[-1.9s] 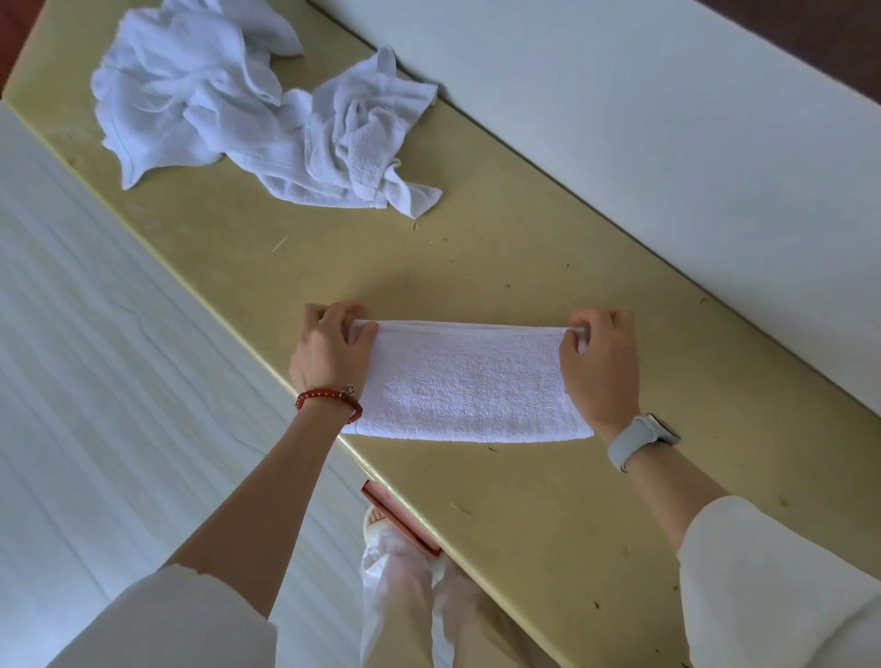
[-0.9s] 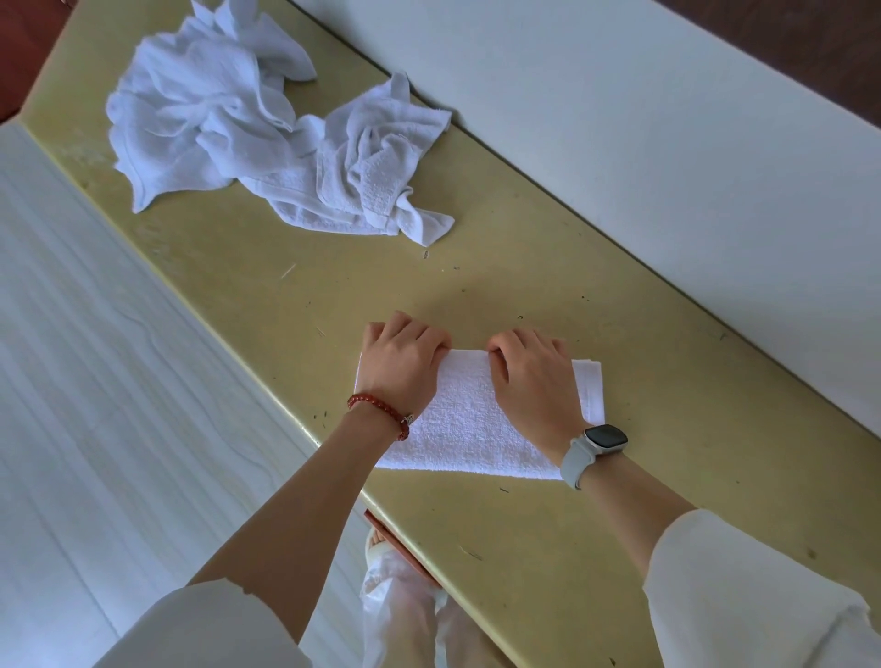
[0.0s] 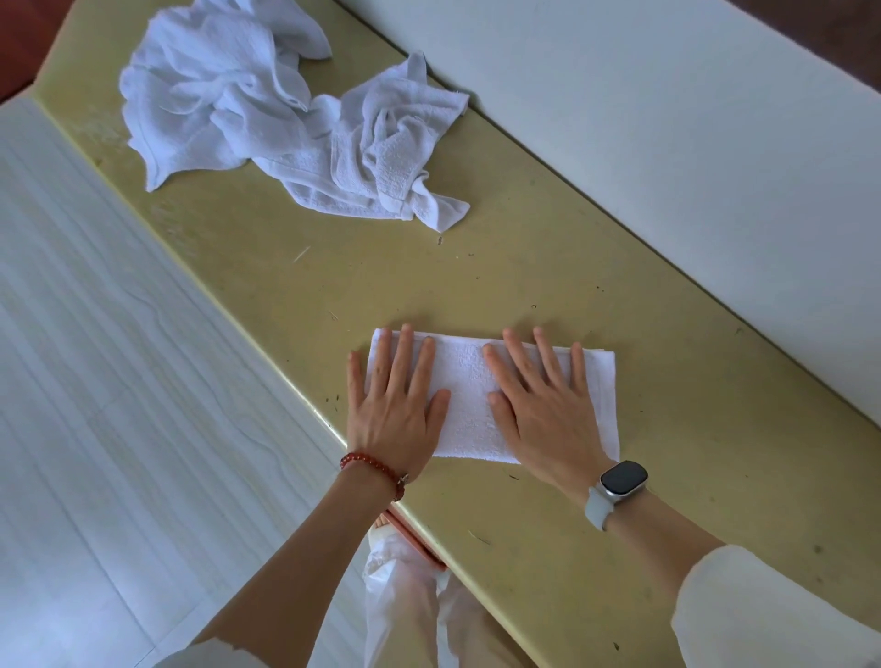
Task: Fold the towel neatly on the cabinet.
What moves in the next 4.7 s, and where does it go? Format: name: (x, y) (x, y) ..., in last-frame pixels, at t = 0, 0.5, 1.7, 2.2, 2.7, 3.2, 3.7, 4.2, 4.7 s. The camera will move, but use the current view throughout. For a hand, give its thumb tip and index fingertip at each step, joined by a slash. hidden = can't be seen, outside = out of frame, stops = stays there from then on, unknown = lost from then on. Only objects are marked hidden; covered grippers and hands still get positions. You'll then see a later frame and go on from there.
small white towel: (490, 399) (488, 399) (460, 372) (459, 372) (500, 404) (494, 387) (500, 368) (495, 353) (488, 351)
left hand: (440, 389)/(421, 349) (472, 393)/(465, 354) (456, 487)/(488, 459) (480, 501)/(473, 456) (452, 482)/(463, 454) (431, 369)/(430, 409) (436, 338)/(442, 356) (428, 311)/(432, 321) (425, 320)/(422, 328)
right hand: (495, 389)/(492, 350) (604, 359)/(599, 349) (563, 444)/(553, 440) (560, 443)/(552, 444) (591, 445)/(567, 430) (538, 369)/(535, 353) (543, 325)/(544, 337) (540, 297)/(550, 328) (528, 294)/(530, 295)

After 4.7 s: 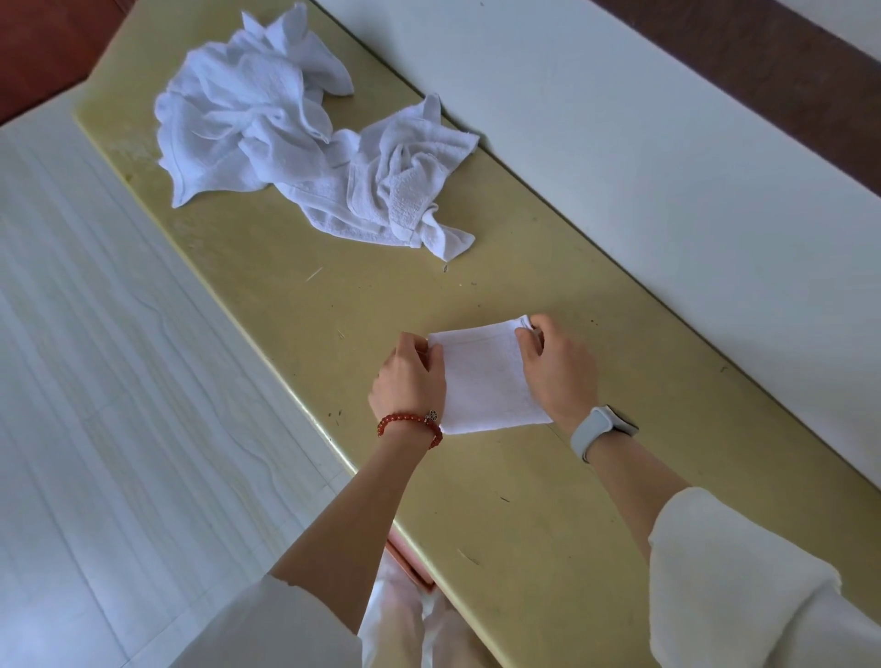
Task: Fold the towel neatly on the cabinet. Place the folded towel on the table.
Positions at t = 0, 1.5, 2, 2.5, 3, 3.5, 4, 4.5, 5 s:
small white towel: (486, 376) (485, 381) (482, 384) (486, 385) (482, 382) (484, 382) (487, 382) (312, 392) outside
left hand: (427, 344)/(424, 350) (422, 406)/(425, 398) (454, 403)/(433, 361) (458, 402)/(436, 349) (463, 401)/(448, 352) (481, 416)/(449, 353) (479, 416)/(449, 353) (281, 380)/(347, 383) outside
right hand: (526, 324)/(528, 325) (471, 374)/(458, 334) (476, 380)/(466, 342) (538, 397)/(544, 406) (533, 393)/(538, 353) (532, 365)/(549, 354) (525, 365)/(522, 369) (314, 360)/(305, 345) outside

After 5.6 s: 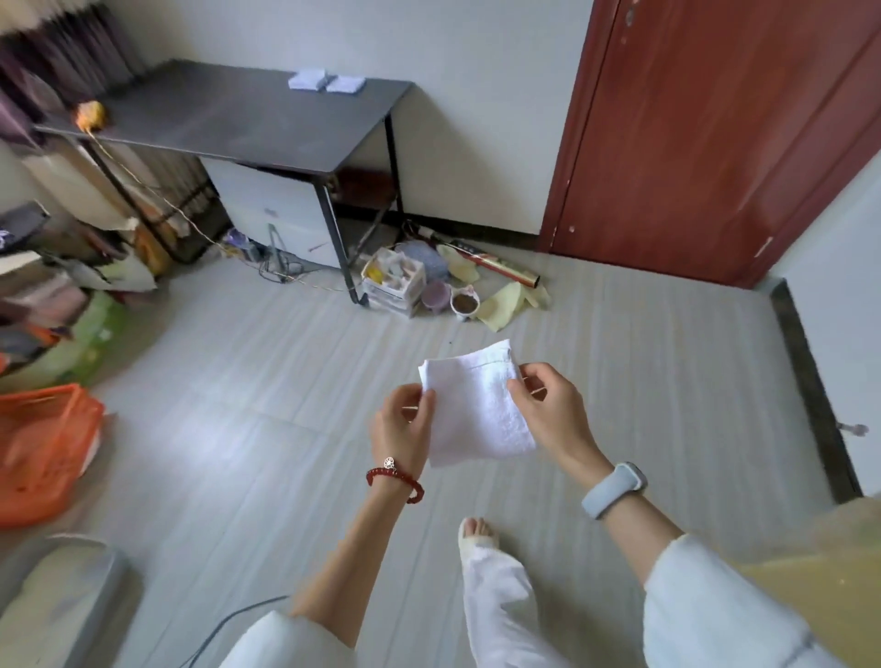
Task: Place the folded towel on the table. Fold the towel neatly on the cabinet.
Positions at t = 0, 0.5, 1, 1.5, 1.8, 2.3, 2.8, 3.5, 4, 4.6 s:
small white towel: (476, 406) (295, 168) (250, 105) (287, 69) (319, 58) (342, 72) (343, 75) (337, 61) hidden hidden
left hand: (428, 392)/(431, 395) (259, 168)/(263, 172) (234, 107)/(238, 110) (281, 72)/(285, 74) (317, 59)/(319, 64) (338, 76)/(341, 82) (342, 84)/(344, 81) (354, 72)/(360, 69) (419, 119)/(436, 123) (597, 384)/(621, 410)
right hand: (509, 379)/(511, 380) (316, 150)/(321, 154) (272, 101)/(276, 105) (308, 73)/(308, 76) (341, 65)/(341, 68) (361, 76)/(361, 77) (356, 84)/(364, 75) (378, 72)/(382, 74) (431, 138)/(441, 142) (537, 501)/(554, 504)

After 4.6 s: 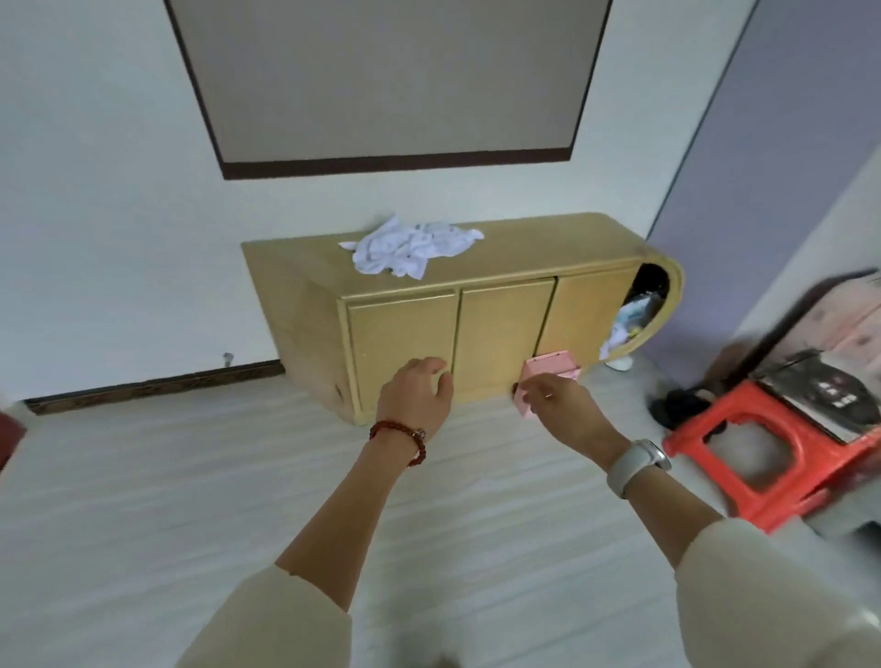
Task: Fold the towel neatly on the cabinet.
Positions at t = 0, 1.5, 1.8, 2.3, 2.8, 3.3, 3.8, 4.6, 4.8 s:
small white towel: (447, 238) (453, 220) (452, 219) (496, 188) (575, 178) (540, 186) (538, 176) (565, 228) (560, 234)
left hand: (443, 373)/(445, 366) (476, 264)/(452, 262) (478, 258)/(452, 261) (485, 192)/(477, 186) (558, 160)/(557, 157) (528, 183)/(525, 184) (530, 192)/(527, 194) (541, 250)/(540, 249) (531, 250)/(530, 249)
right hand: (532, 389)/(518, 389) (471, 235)/(471, 239) (466, 234)/(469, 232) (496, 167)/(492, 169) (555, 143)/(558, 139) (543, 151)/(547, 150) (554, 165)/(556, 164) (568, 227)/(566, 229) (560, 228)/(560, 229)

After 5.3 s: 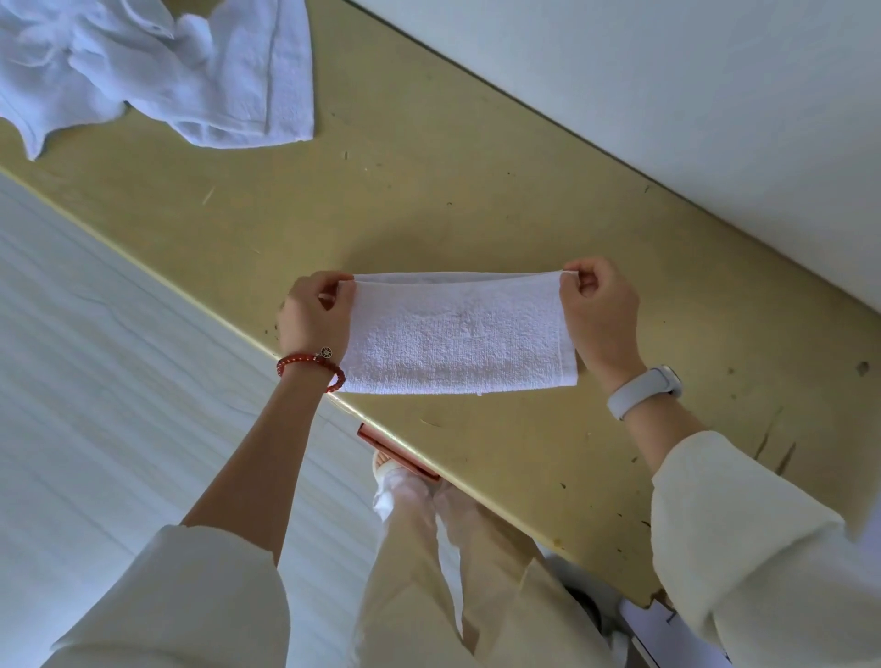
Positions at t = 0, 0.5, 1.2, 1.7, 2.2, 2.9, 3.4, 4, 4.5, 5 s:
small white towel: (460, 335) (456, 332) (453, 327) (447, 327) (447, 326) (451, 315) (448, 315) (447, 315) (444, 309) (387, 297)
left hand: (341, 281)/(348, 275) (343, 283)/(338, 286) (335, 271)/(333, 273) (385, 272)/(387, 269) (384, 269)/(389, 277) (384, 264)/(393, 266) (386, 247)/(394, 251) (407, 302)/(392, 272) (419, 322)/(417, 299) (363, 325)/(373, 315)
right hand: (571, 275)/(560, 269) (566, 277)/(559, 278) (565, 269)/(556, 273) (485, 268)/(479, 272) (464, 271)/(461, 278) (461, 249)/(456, 258) (465, 252)/(454, 253) (447, 291)/(441, 256) (530, 276)/(517, 261) (478, 372)/(467, 361)

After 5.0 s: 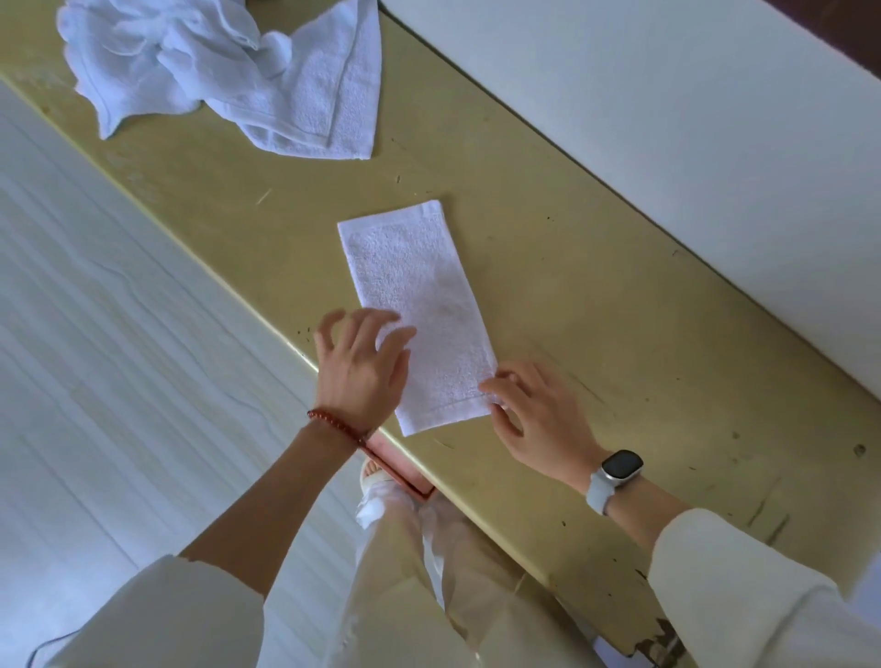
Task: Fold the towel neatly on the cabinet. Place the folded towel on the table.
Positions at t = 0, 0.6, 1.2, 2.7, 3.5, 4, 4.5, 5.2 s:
small white towel: (420, 317) (419, 314) (422, 331) (403, 309) (415, 309) (420, 310) (421, 307) (364, 303)
left hand: (393, 339)/(404, 331) (411, 411)/(403, 413) (374, 320)/(380, 352) (353, 263)/(351, 269) (375, 344)/(360, 333) (393, 314)/(367, 278) (404, 314)/(367, 280) (313, 320)/(310, 299)
right hand: (496, 401)/(488, 388) (495, 389)/(491, 388) (491, 315)/(485, 300) (428, 275)/(409, 257) (411, 299)/(404, 262) (427, 325)/(448, 279) (467, 287)/(484, 289) (359, 274)/(343, 271)

